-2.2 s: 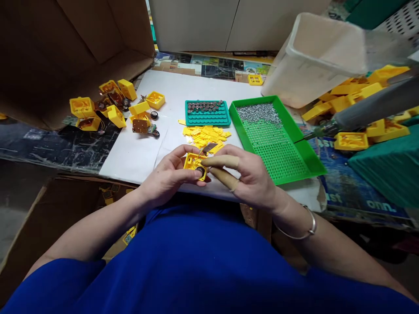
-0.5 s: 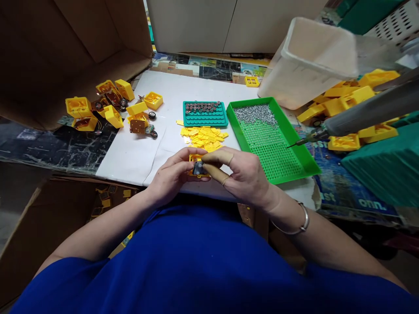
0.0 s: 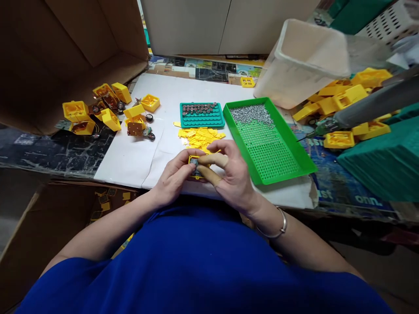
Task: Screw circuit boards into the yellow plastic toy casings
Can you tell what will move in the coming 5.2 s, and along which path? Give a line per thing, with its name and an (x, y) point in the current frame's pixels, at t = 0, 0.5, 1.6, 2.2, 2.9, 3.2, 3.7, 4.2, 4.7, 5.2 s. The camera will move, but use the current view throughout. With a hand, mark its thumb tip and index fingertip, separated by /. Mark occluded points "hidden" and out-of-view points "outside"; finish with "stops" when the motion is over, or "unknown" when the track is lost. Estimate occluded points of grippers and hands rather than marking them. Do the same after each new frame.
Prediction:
yellow toy casing with circuit board: (196, 167) (225, 171) (233, 169) (233, 171) (233, 171) (203, 168) (185, 163) (179, 163) (184, 164) (187, 168)
grey electric screwdriver: (376, 103) outside outside outside outside outside outside stops
left hand: (199, 164)/(204, 155) (227, 170)/(229, 163) (239, 167)/(237, 162) (236, 169)/(239, 162) (237, 170)/(238, 163) (216, 167)/(210, 160) (182, 155)/(191, 154) (183, 172)/(179, 152) (194, 176)/(185, 154) (191, 161)/(191, 158)
right hand: (214, 159)/(215, 155) (410, 60)/(412, 49) (383, 60)/(340, 83) (371, 113)/(319, 119) unknown

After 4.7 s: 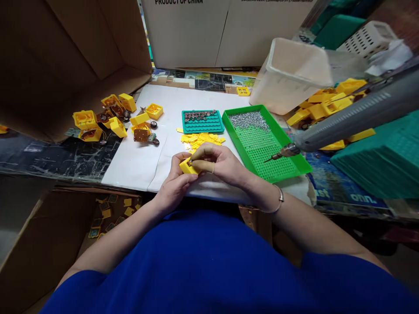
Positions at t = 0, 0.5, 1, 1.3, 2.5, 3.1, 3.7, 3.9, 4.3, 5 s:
yellow toy casing with circuit board: (189, 167) (191, 170) (188, 165) (188, 161) (179, 165) (183, 162) (179, 164) (181, 162) (185, 169) (179, 167)
left hand: (198, 177)/(189, 157) (196, 164)/(194, 161) (194, 166)/(187, 156) (198, 169)/(189, 153) (181, 160)/(182, 155) (183, 166)/(184, 152) (186, 172)/(182, 152) (185, 172)/(181, 150) (185, 176)/(190, 158) (181, 162)/(180, 157)
right hand: (191, 165)/(192, 163) (213, 109)/(213, 115) (206, 116)/(205, 119) (193, 163)/(192, 164) (180, 162)/(177, 159) (187, 153)/(191, 153) (183, 158)/(181, 162) (185, 154)/(184, 157) (186, 166)/(185, 172) (188, 164)/(181, 163)

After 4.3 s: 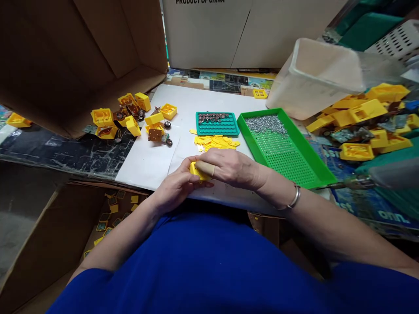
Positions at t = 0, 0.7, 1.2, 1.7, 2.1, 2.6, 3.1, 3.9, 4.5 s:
yellow toy casing with circuit board: (200, 171) (193, 169) (197, 171) (198, 164) (197, 170) (184, 172) (196, 171) (209, 180) (214, 174)
small yellow battery cover: hidden hidden hidden hidden hidden (215, 155) (218, 153) (219, 179) (215, 171)
left hand: (200, 178)/(205, 160) (197, 164)/(195, 159) (201, 164)/(203, 159) (202, 172)/(200, 154) (204, 178)/(204, 161) (189, 166)/(188, 163) (200, 166)/(199, 162) (214, 173)/(215, 170) (222, 180)/(222, 169)
right hand: (201, 168)/(198, 174) (204, 166)/(197, 165) (204, 164)/(200, 154) (204, 164)/(200, 151) (200, 165)/(195, 154) (216, 155)/(213, 155) (214, 160)/(209, 149) (221, 183)/(219, 183) (216, 175)/(218, 167)

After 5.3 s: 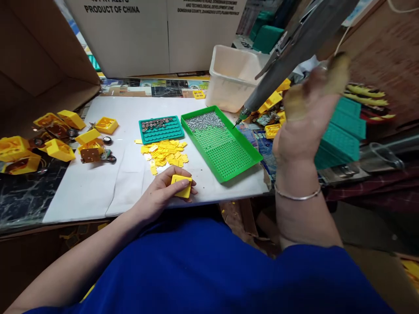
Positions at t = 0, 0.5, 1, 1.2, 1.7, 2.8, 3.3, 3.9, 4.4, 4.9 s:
yellow toy casing with circuit board: (181, 186) (195, 179) (194, 179) (194, 176) (191, 175) (192, 180) hidden hidden hidden hidden
yellow toy casing with circuit board: (107, 126) (107, 126) (107, 126) (107, 126) (107, 126) (107, 126) (107, 126) (102, 134) (101, 140) (111, 130)
grey electric screwdriver: (298, 51) (302, 69) (298, 72) (296, 70) (285, 88) (264, 126) (226, 146) stops
yellow casing with dangling circuit board: (92, 152) (92, 152) (92, 152) (92, 152) (92, 152) (92, 152) (92, 152) (92, 152) (89, 162) (86, 162)
yellow toy casing: (87, 136) (87, 136) (87, 136) (87, 136) (87, 136) (87, 136) (87, 136) (78, 145) (71, 153) (63, 158)
left hand: (192, 180)/(189, 179) (206, 172)/(202, 175) (204, 172)/(201, 174) (200, 171)/(199, 171) (195, 173)/(196, 166) (196, 179)/(193, 173) (57, 205)/(73, 205) (90, 156)/(98, 153) (73, 157)/(80, 148) (67, 165)/(71, 156)
right hand: (288, 95)/(322, 55) (257, 93)/(254, 101) (252, 95)/(250, 105) (255, 92)/(251, 96) (244, 100)/(232, 116) (248, 148)/(223, 133) unknown

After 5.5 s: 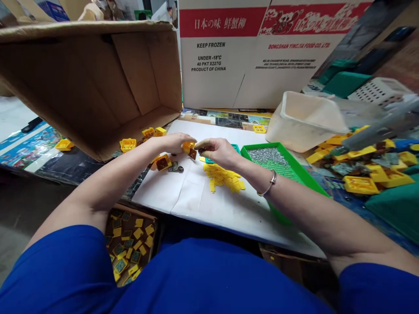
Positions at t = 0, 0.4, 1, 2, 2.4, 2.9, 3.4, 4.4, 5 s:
yellow toy casing with circuit board: (189, 147) (189, 173) (197, 197) (227, 205) (229, 199) (225, 200) (225, 192) (224, 192) (240, 203)
grey electric screwdriver: (380, 133) (380, 133) (380, 133) (380, 133) (380, 133) (380, 133) (380, 133) (380, 133) outside
left hand: (181, 150)/(196, 146) (197, 179)/(191, 168) (206, 208)/(196, 199) (238, 221)/(232, 200) (243, 207)/(233, 192) (238, 209)/(231, 194) (233, 195)/(230, 185) (226, 195)/(231, 184) (245, 200)/(246, 195)
right hand: (201, 155)/(193, 150) (216, 170)/(210, 174) (220, 210)/(220, 211) (237, 210)/(235, 207) (240, 204)/(233, 205) (245, 193)/(236, 185) (239, 209)/(233, 203) (225, 195)/(218, 183) outside/(378, 155)

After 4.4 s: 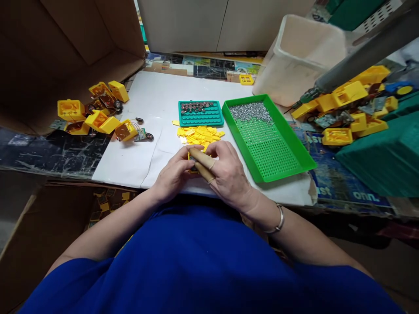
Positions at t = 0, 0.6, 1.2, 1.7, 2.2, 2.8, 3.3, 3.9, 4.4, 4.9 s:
yellow toy casing with circuit board: (195, 160) (214, 170) (230, 164) (230, 165) (231, 165) (231, 167) (232, 167) (197, 167) (179, 163) (178, 162)
grey electric screwdriver: (367, 54) outside outside (391, 42) outside (405, 71) outside outside stops
left hand: (196, 164)/(202, 150) (217, 166)/(220, 160) (235, 160)/(235, 157) (232, 161)/(234, 157) (230, 163)/(234, 157) (234, 163)/(235, 158) (239, 164)/(236, 159) (201, 160)/(203, 157) (177, 154)/(182, 153) (181, 174)/(178, 150)
right hand: (194, 163)/(187, 150) outside/(379, 89) (326, 80)/(288, 97) (301, 81)/(278, 108) (412, 54)/(339, 79) (321, 110)/(284, 117) (358, 93)/(312, 100) (212, 119)/(202, 115) (197, 111)/(196, 116) (194, 108)/(189, 110)

